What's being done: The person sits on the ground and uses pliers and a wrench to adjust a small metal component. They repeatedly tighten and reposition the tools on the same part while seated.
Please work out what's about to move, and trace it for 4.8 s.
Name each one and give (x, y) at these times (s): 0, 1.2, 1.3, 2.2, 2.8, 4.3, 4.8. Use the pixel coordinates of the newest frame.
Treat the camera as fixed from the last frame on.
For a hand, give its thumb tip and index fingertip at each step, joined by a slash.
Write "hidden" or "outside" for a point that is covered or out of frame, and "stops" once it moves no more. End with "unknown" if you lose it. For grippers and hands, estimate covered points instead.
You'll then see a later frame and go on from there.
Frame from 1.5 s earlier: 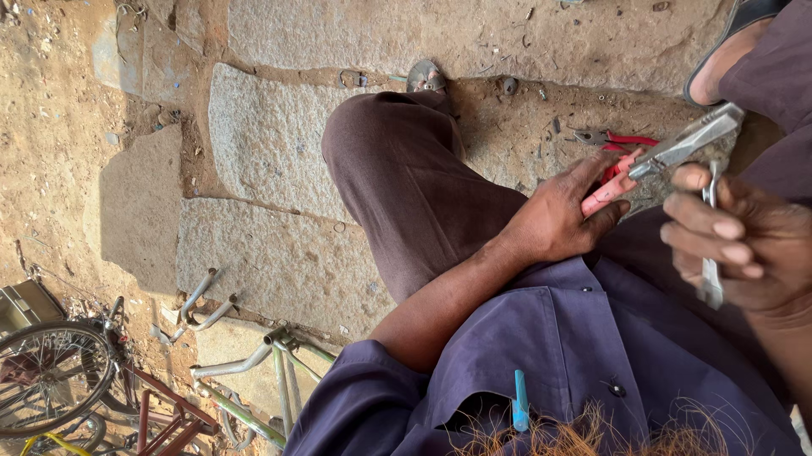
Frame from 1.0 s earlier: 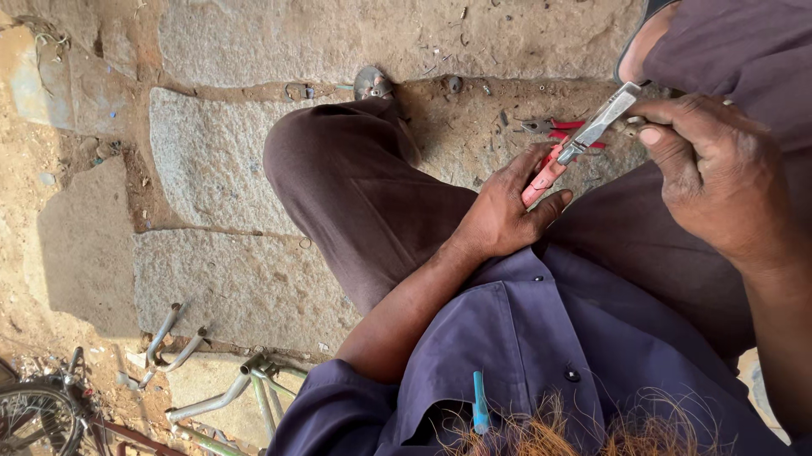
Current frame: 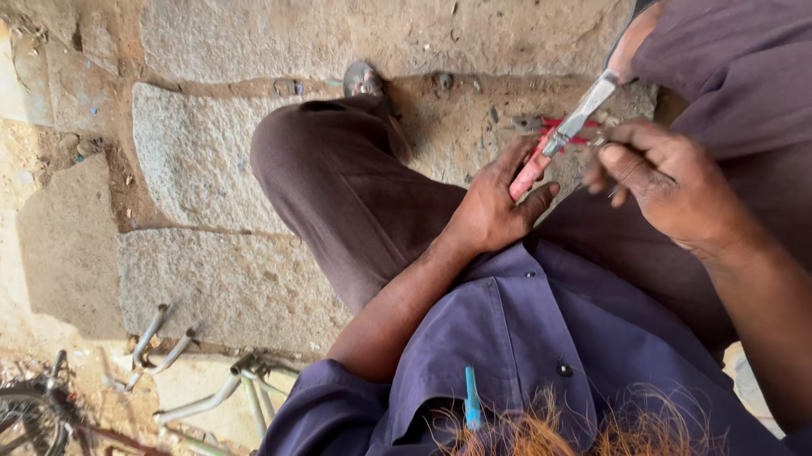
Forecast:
large pliers with pink-red handles: (552, 146) (560, 154) (559, 154) (561, 158) (562, 154) (626, 175) (583, 166)
small steel wrench: (603, 149) (635, 121) (701, 85) (638, 128) (603, 190) hidden (673, 96)
left hand: (557, 190)/(544, 136) (555, 195)/(548, 140) (558, 196)/(548, 137) (553, 196)/(545, 143) (553, 188)/(546, 139) (581, 215)/(587, 147) (583, 223)/(574, 168)
right hand: (605, 152)/(589, 148) (633, 123)/(635, 108) (647, 118)/(636, 105) (646, 122)/(635, 112) (631, 161)/(607, 171) (608, 116)/(597, 118) (668, 69)/(657, 73)

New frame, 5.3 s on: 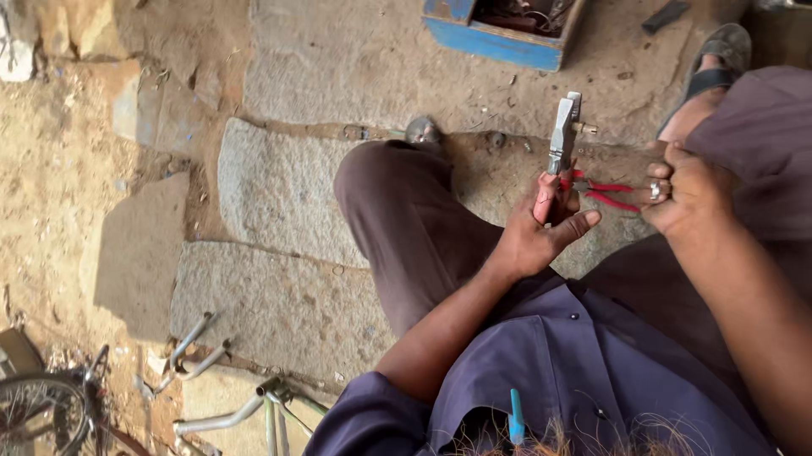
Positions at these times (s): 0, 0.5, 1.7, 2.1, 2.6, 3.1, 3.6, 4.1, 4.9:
large pliers with pink-red handles: (556, 162) (554, 162) (595, 195) (595, 199) (591, 210) (600, 198) (595, 196) (596, 200) (599, 203)
small steel wrench: (656, 191) (658, 160) (686, 152) (675, 163) (646, 190) (664, 228) (680, 171) (640, 235) (664, 191)
small bolt with nut: (586, 128) (587, 127) (647, 172) (645, 177) (639, 196) (651, 183) (664, 170) (652, 183) (655, 184)
left hand: (600, 215)/(582, 179) (595, 219)/(578, 187) (601, 246)/(596, 194) (599, 250)/(598, 198) (586, 249)/(595, 199) (584, 228)/(581, 180) (591, 237)/(584, 185) (593, 236)/(585, 183) (592, 246)/(589, 192)
right hand: (665, 133)/(645, 141) (669, 152)/(638, 144) (720, 138)/(693, 136) (687, 159)/(684, 150) (647, 186)/(635, 185) (674, 202)/(631, 218) (689, 181)/(694, 168) (646, 216)/(623, 229) (660, 192)/(651, 185)

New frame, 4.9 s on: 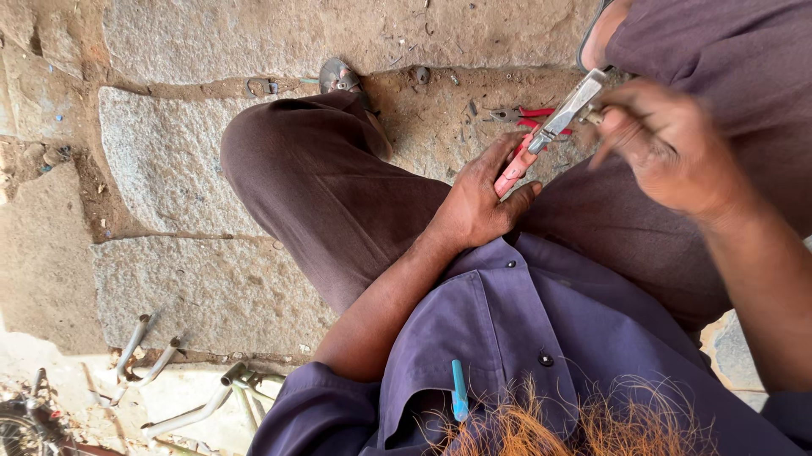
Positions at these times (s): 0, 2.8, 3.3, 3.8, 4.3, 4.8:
large pliers with pink-red handles: (537, 143) (566, 156) (557, 138) (548, 146) (540, 143) (541, 143)
small steel wrench: (599, 120) hidden (632, 115) (633, 97) (632, 130) (639, 110)
left hand: (536, 190)/(525, 133) (582, 186)/(569, 124) (545, 194)/(537, 137) (541, 198)/(529, 140) stops

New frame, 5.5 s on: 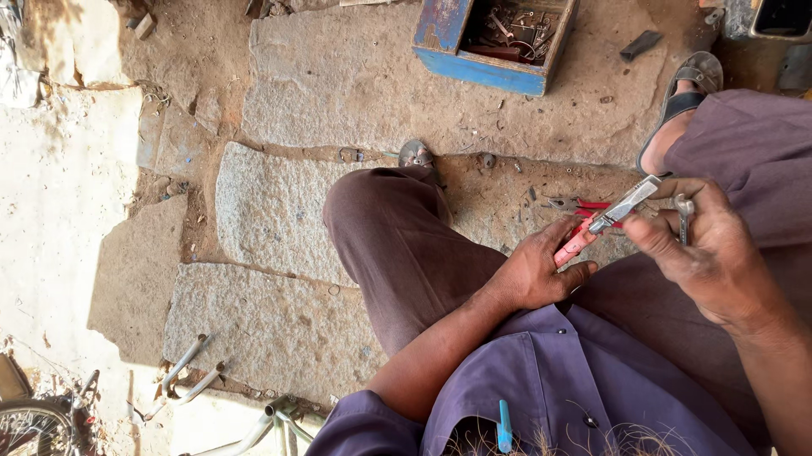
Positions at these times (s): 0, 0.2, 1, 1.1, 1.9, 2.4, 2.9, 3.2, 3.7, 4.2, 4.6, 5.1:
large pliers with pink-red handles: (599, 224) (599, 227) (607, 237) (605, 240) (609, 241) (605, 244) (588, 226) (585, 226) (585, 228) (575, 227) stops
small steel wrench: (684, 223) (680, 214) (665, 243) (700, 241) (700, 243) (703, 244) (666, 229) (632, 256) (642, 214) (625, 258) stops
small bolt with nut: hidden hidden (655, 231) hidden hidden hidden (637, 215) (627, 213) (629, 212) (618, 210) (611, 214) (618, 209)
left hand: (597, 271)/(585, 219) (592, 272)/(584, 226) (593, 282)/(589, 231) (593, 284)/(591, 230) (589, 285)/(592, 233) (590, 288)/(592, 237) (586, 276)/(587, 231) (586, 274)/(587, 228) (583, 274)/(586, 233) (575, 268)/(570, 224) (578, 268)/(580, 221) (580, 265)/(578, 218)
right hand: (648, 212)/(654, 204) (654, 206)/(635, 223) (644, 240)/(667, 235) (652, 244)/(657, 245) (664, 248)/(667, 248) (661, 247)/(668, 245) (662, 243)/(665, 229) (625, 248)/(605, 249) (634, 222)/(634, 209) (619, 241)/(597, 248) stops

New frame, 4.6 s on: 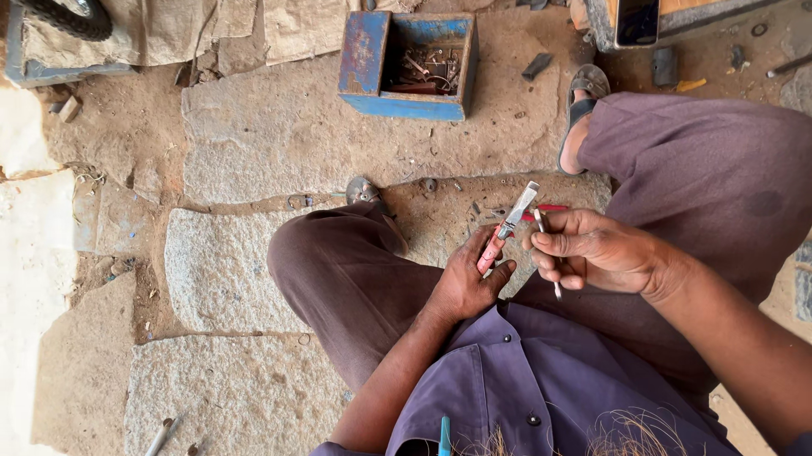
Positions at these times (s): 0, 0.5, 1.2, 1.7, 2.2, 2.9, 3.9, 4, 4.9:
small steel wrench: (548, 253) (549, 248) (619, 149) (558, 261) (563, 244) (579, 192) (553, 249) (546, 257) (548, 262)
small bolt with nut: (533, 214) (538, 209) (553, 210) (555, 212) (556, 214) (555, 207) (553, 210) (554, 211) (557, 218)
left hand: (516, 267)/(508, 224) (516, 264)/(507, 222) (518, 267)/(511, 224) (510, 249)/(502, 213) (515, 260)/(509, 219) stops
right hand: (541, 239)/(528, 248) (538, 238)/(527, 250) (605, 156)/(604, 152) (554, 236)/(543, 250) (543, 235)/(548, 249) (569, 213)/(572, 213) (544, 240)/(535, 245) (549, 244)/(539, 250) (543, 246)/(526, 255)

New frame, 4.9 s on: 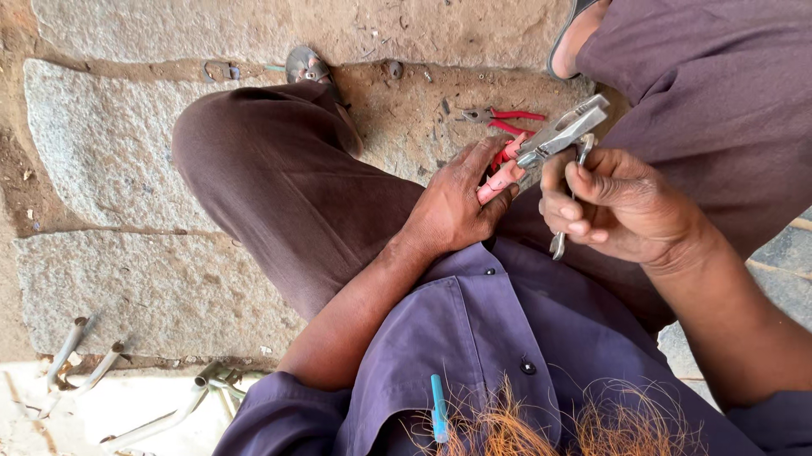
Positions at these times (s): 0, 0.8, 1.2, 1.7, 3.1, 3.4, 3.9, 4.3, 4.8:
small steel wrench: (571, 198) (574, 192) (586, 166) (588, 209) (578, 179) (573, 195) (593, 144) (576, 193) (641, 117)
small bolt with nut: (587, 139) (600, 146) (592, 145) (600, 152) (587, 129) (592, 136) (587, 123) (588, 132) (590, 132)
right hand: (569, 177)/(545, 186) (576, 160)/(563, 164) (574, 190)/(555, 185) (593, 185)/(565, 203) (563, 178)/(541, 176) (584, 173)/(549, 183) (582, 163)/(574, 162) (582, 167)/(542, 175) (606, 140)/(598, 125)

